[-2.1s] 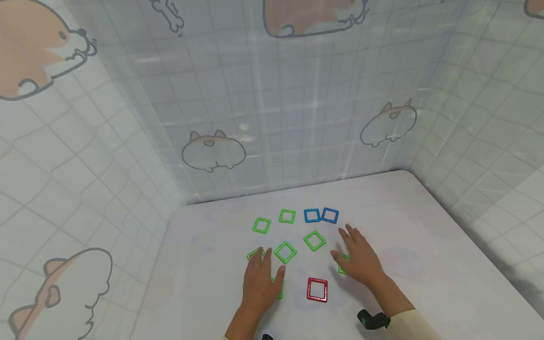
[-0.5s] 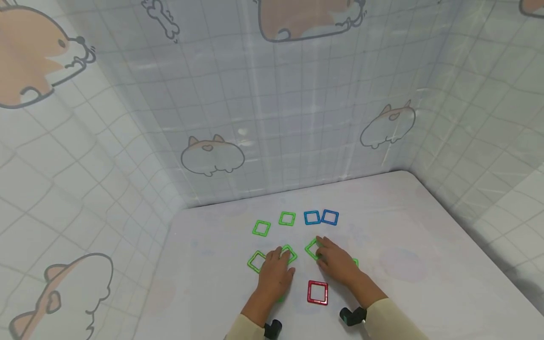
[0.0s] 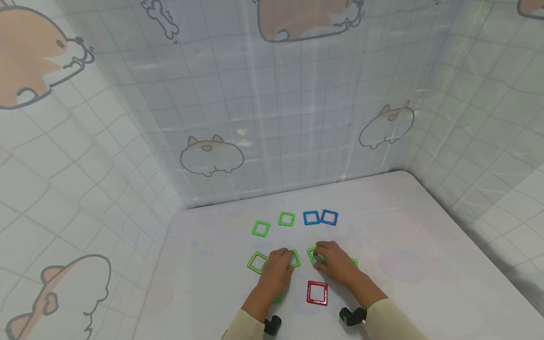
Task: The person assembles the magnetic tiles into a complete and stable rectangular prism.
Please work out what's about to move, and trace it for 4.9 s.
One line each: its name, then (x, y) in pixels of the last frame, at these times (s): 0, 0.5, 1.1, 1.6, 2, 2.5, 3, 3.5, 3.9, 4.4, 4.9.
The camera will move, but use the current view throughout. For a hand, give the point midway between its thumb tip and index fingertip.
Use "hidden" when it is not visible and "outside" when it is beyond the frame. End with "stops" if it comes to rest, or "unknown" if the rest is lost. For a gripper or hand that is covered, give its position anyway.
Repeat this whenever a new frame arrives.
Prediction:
green and red square magnetic tile: (258, 263) (258, 263) (258, 263) (259, 261) (260, 261) (272, 262) (274, 258) (274, 256) (277, 256) (285, 258) (285, 258)
left hand: (285, 262) (291, 262) (294, 263) (261, 255) (257, 261) (266, 263) (268, 258) (269, 256) (274, 256) (279, 258) (281, 258)
right hand: (306, 264) (300, 265) (297, 264) (295, 264) (296, 263) (295, 264) (303, 262) stops

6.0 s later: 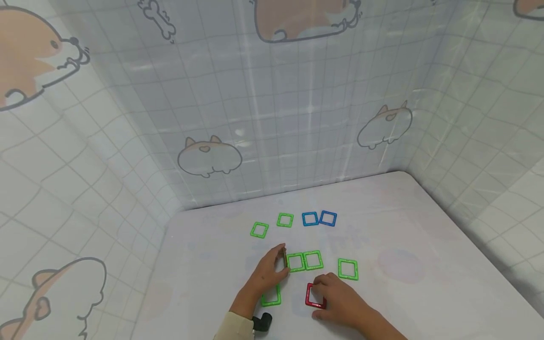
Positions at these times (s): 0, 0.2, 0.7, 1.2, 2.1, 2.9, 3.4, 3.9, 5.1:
red and green square magnetic tile: (315, 295) (315, 295) (315, 294) (316, 283) (307, 273) (298, 268) stops
right hand: (303, 309) (305, 307) (306, 305) (309, 288) (304, 275) (295, 268) stops

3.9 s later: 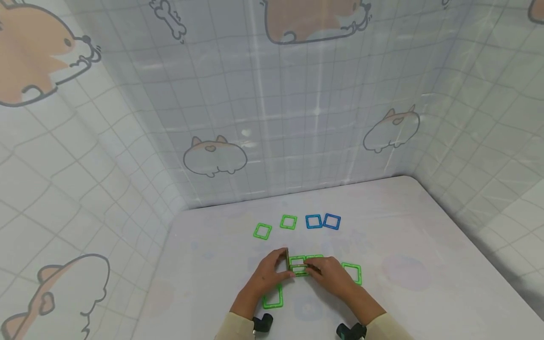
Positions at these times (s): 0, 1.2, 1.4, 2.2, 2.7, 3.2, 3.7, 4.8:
green square magnetic tile: (352, 274) (352, 274) (352, 274) (351, 275) (355, 275) (357, 275) (357, 274) (323, 273)
right hand: (297, 270) (298, 272) (297, 272) (325, 273) (347, 282) (355, 279) (356, 274) (321, 277)

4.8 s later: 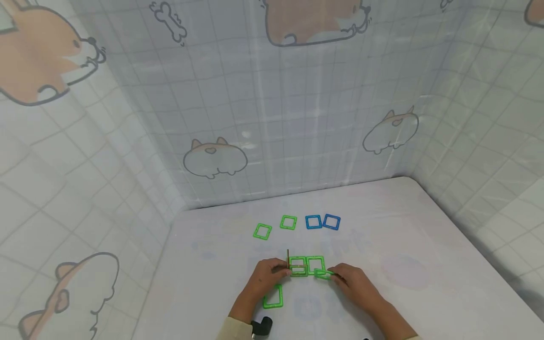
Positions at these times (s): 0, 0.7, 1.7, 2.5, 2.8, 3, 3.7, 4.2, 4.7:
green square magnetic tile: (315, 265) (315, 265) (313, 267) (311, 271) (304, 275) stops
red and green square magnetic tile: (298, 271) (298, 270) (294, 269) (291, 268) (287, 268) stops
green square magnetic tile: (324, 274) (318, 272) (312, 274) (306, 278) (297, 280) stops
green square magnetic tile: (272, 297) (272, 297) (272, 297) (272, 297) (272, 297) (272, 297) (274, 298) (280, 310) (291, 326)
left hand: (284, 272) (284, 271) (283, 268) (280, 266) (276, 261) stops
right hand: (322, 278) (317, 275) (310, 280) (304, 285) (295, 290) (294, 290) (262, 317) (271, 326) (283, 339)

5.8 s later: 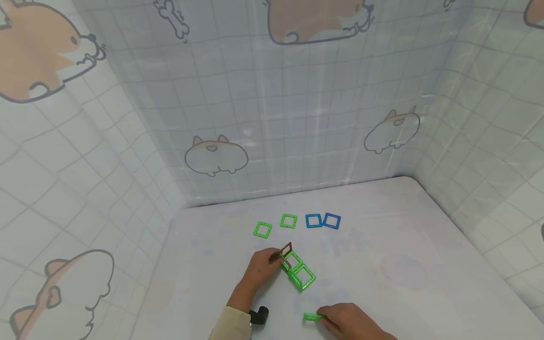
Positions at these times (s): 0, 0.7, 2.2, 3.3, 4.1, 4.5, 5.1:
green square magnetic tile: (314, 317) (333, 290) (310, 262) (302, 257) (297, 257) stops
right hand: (310, 327) (329, 296) (305, 266) (298, 267) (294, 263) (325, 234) (328, 227)

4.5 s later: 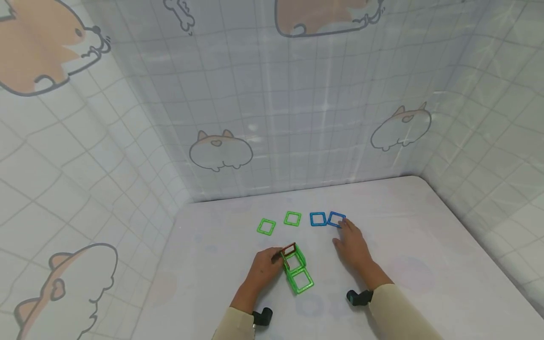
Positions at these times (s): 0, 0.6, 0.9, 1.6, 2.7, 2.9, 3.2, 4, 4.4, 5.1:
blue square magnetic tile: (337, 219) (335, 222) (334, 228) (339, 243) (317, 268) (314, 271) (310, 272) stops
right hand: (329, 232) (333, 226) (332, 233) (336, 247) (312, 280) (309, 282) (304, 282) (316, 279) (322, 262) (318, 228)

